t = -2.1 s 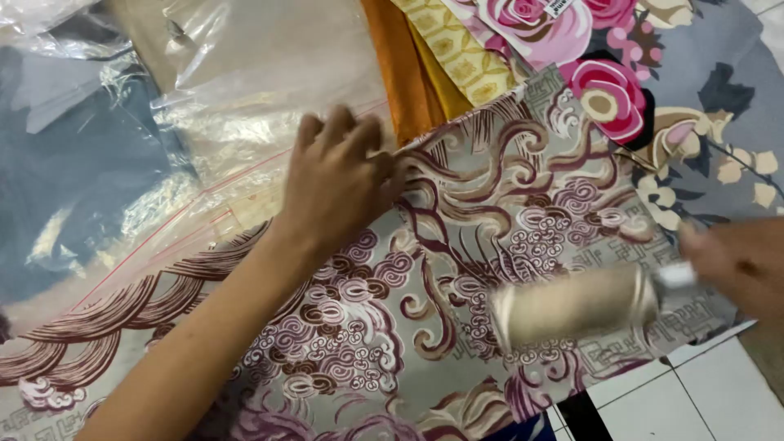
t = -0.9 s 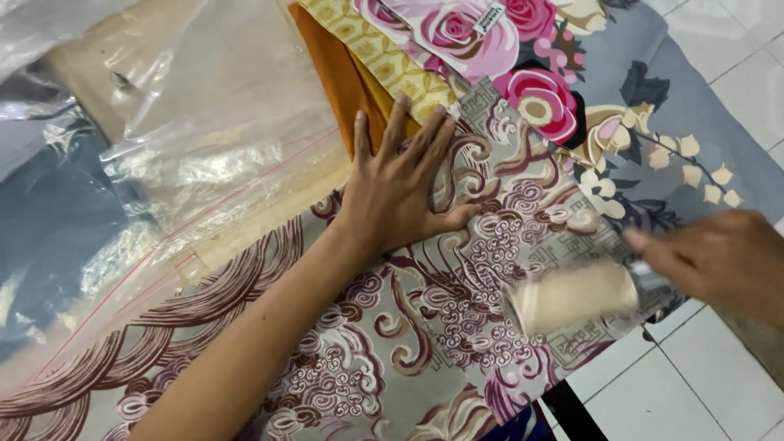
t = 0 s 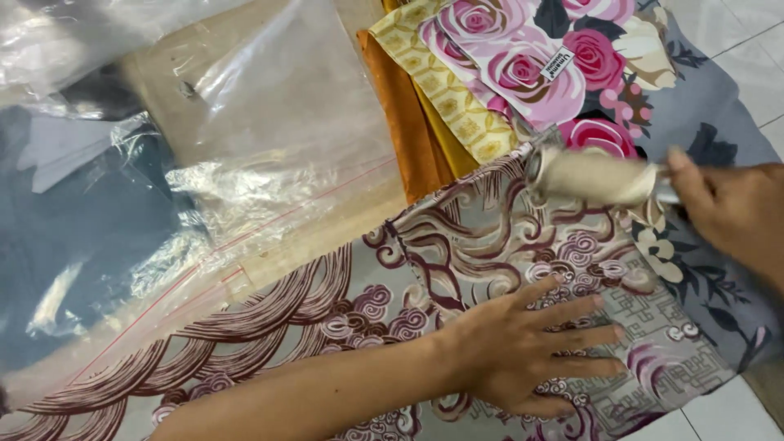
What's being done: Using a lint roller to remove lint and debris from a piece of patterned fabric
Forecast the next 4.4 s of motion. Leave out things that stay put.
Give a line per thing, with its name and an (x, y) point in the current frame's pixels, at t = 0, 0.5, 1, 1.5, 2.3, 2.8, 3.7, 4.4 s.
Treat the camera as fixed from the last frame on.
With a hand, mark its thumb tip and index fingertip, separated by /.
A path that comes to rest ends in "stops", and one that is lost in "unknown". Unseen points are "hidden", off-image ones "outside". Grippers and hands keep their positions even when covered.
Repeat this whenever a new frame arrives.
lint roller with gray and white handle: (610, 180) (589, 222) (620, 281) (628, 178) (709, 436) (735, 426) (743, 310) outside
gray fabric with purple swirl pattern: (374, 331) (374, 331) (374, 331) (374, 331) (374, 331) (374, 331) (374, 331) (341, 369)
left hand: (566, 413)/(620, 368) (569, 420)/(619, 337) (572, 413)/(623, 335) (584, 393)/(615, 323) (532, 255)/(549, 198) (534, 261)/(549, 201) (561, 120)/(560, 123) (525, 102)/(560, 107)
right hand: (670, 163)/(703, 214) (648, 185)/(692, 223) (671, 211)/(677, 222) (710, 156)/(706, 209) (759, 376)/outside outside (704, 366)/(730, 399) (732, 435)/outside

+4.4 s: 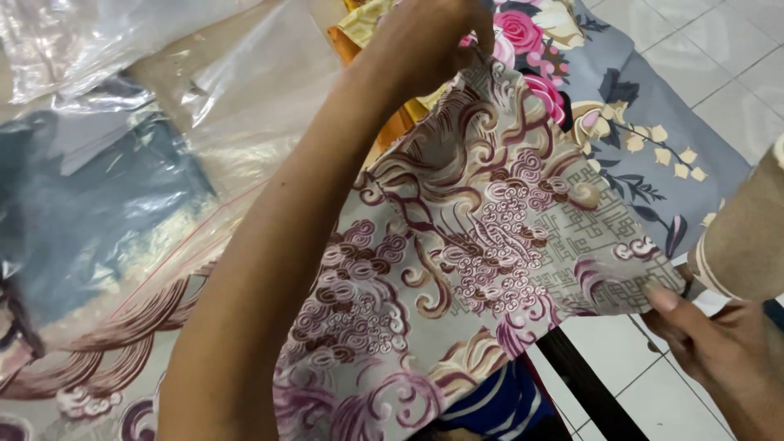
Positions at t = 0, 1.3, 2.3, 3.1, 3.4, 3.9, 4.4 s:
lint roller with gray and white handle: (747, 245) (651, 293) (713, 231) (735, 213) (732, 216) (749, 210) (752, 191)
gray fabric with purple swirl pattern: (337, 312) (271, 359) (323, 316) (355, 311) (364, 317) (367, 294) (359, 298)
left hand: (458, 51)/(483, 50) (329, 110)/(344, 118) (422, 140)/(403, 128) (499, 125)/(481, 86) (588, 300)/(621, 239) (579, 346)/(606, 262) (549, 310)/(545, 312)
right hand: (654, 291)/(686, 298) (568, 357)/(563, 313) (641, 272)/(645, 288) (651, 258)/(662, 286) (643, 269)/(654, 286) (663, 260)/(683, 290) (663, 251)/(671, 266)

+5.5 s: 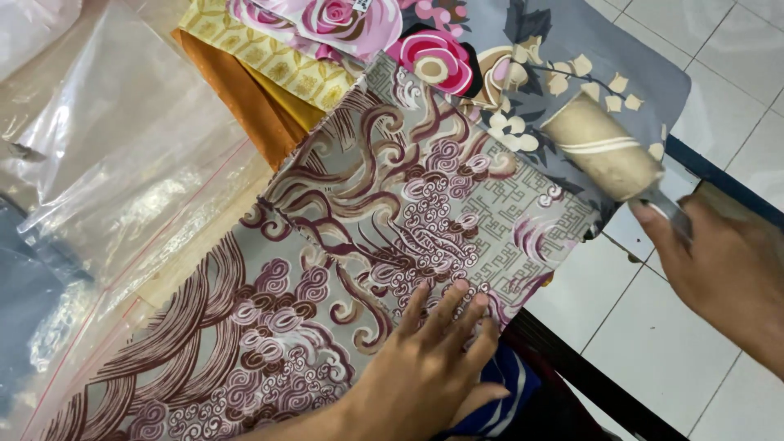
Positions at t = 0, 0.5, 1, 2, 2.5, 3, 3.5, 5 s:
lint roller with gray and white handle: (615, 162) (581, 195) (545, 226) (590, 106) (630, 100) (677, 90) (695, 216) (349, 325)
gray fabric with purple swirl pattern: (282, 349) (282, 349) (282, 349) (282, 349) (288, 348) (285, 348) (261, 372) outside
left hand: (506, 384)/(491, 324) (491, 311)/(502, 247) (420, 304)/(413, 228) (313, 154)/(297, 133) (387, 85)/(370, 63) (392, 82)/(388, 29) (348, 62)/(351, 28) (15, 317)/outside
right hand: (641, 216)/(686, 241) (615, 248)/(653, 261) (587, 270)/(622, 268) (570, 186)/(607, 182) (576, 216)/(602, 206) (594, 209)/(626, 205) (616, 234)/(646, 228) outside

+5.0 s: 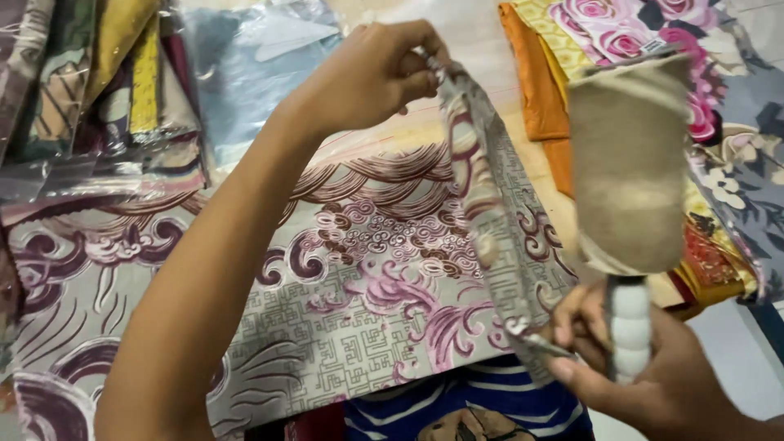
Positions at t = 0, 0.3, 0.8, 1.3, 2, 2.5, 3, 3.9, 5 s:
lint roller with gray and white handle: (628, 202) (497, 228) (534, 206) (496, 250) (527, 184) (529, 144) (556, 275) (546, 288) (605, 363)
gray fabric with purple swirl pattern: (331, 269) (309, 294) (295, 286) (300, 272) stops
left hand: (434, 82)/(438, 72) (364, 147)/(372, 143) (400, 223)/(373, 183) (418, 213)/(413, 172) (422, 220)/(405, 168) (421, 221)/(400, 165) (420, 223)/(400, 165) (487, 198)/(504, 166) (477, 178)/(487, 131)
right hand: (555, 369)/(603, 347) (482, 370)/(496, 336) (539, 285)/(537, 282) (545, 297)/(551, 278) (572, 224)/(575, 197) (566, 185)/(578, 167) (619, 271)/(607, 260) (610, 278)/(639, 294) (665, 322)/(691, 335)

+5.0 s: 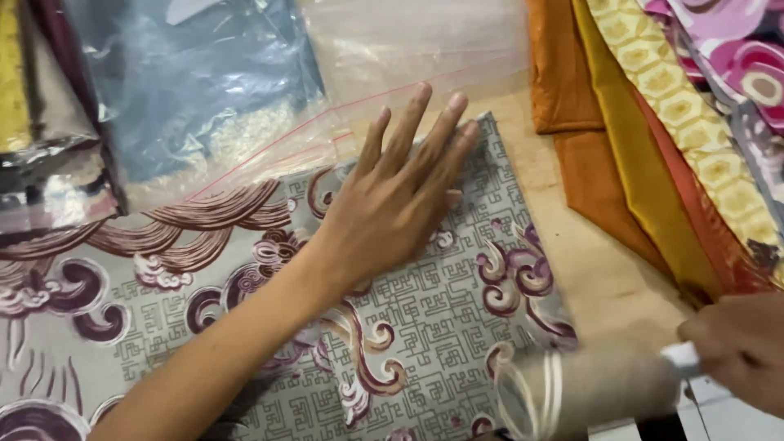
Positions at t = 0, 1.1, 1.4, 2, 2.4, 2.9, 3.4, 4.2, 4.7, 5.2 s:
lint roller with gray and white handle: (606, 386) (455, 130) (434, 226) (384, 205) (395, 239) (374, 145) (398, 254) (436, 350) (420, 381) (332, 433)
gray fabric with purple swirl pattern: (239, 318) (239, 318) (239, 318) (239, 318) (239, 318) (239, 318) (239, 318) (239, 318) (239, 318) (244, 344)
left hand: (459, 192)/(472, 135) (425, 401)/(449, 332) (429, 402)/(450, 332) (420, 414)/(444, 332) (414, 386)/(438, 331) (375, 368)/(404, 320) (288, 243)/(295, 201) (308, 239)/(286, 208) outside outside
right hand: (686, 352)/(716, 365) (509, 161)/(537, 148) (488, 227)/(510, 197) (440, 221)/(473, 194) (448, 230)/(467, 198) (434, 164)/(461, 147) (457, 277)/(491, 253) (491, 356)/(491, 314) (476, 428)/(475, 363) (394, 422)/(392, 400)

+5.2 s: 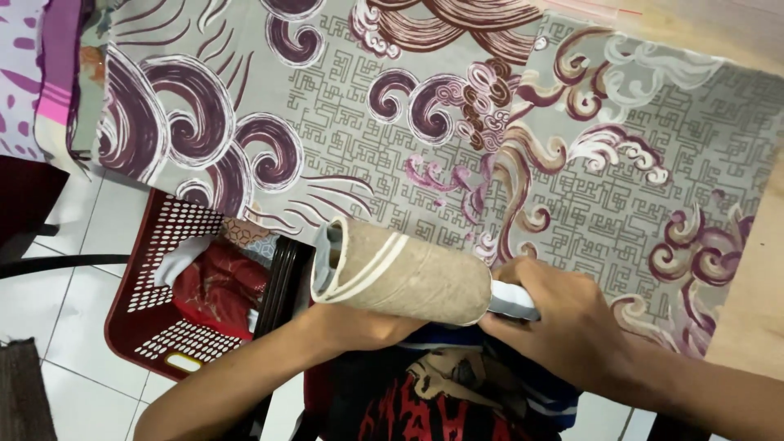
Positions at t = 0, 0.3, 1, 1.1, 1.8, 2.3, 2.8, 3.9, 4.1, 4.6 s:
lint roller with gray and white handle: (423, 279) (432, 282) (442, 252) (487, 230) outside outside outside (727, 214) (703, 247) (673, 340)
gray fabric with purple swirl pattern: (410, 153) (408, 152) (407, 150) (407, 150) (415, 150) (432, 131) stops
left hand: (443, 313)/(435, 297) (435, 307)/(428, 304) (450, 324)/(433, 298) (469, 335)/(447, 282) (457, 301)/(468, 289) (480, 286)/(480, 270) (535, 310)/(516, 250) (636, 195)/(693, 90) (632, 195)/(686, 94) (760, 162)/(778, 125)
right hand: (485, 305)/(500, 287) (483, 312)/(503, 286) (482, 337)/(512, 282) (517, 310)/(546, 277) (724, 94)/(763, 90) (747, 78)/outside outside outside outside (751, 304)/outside

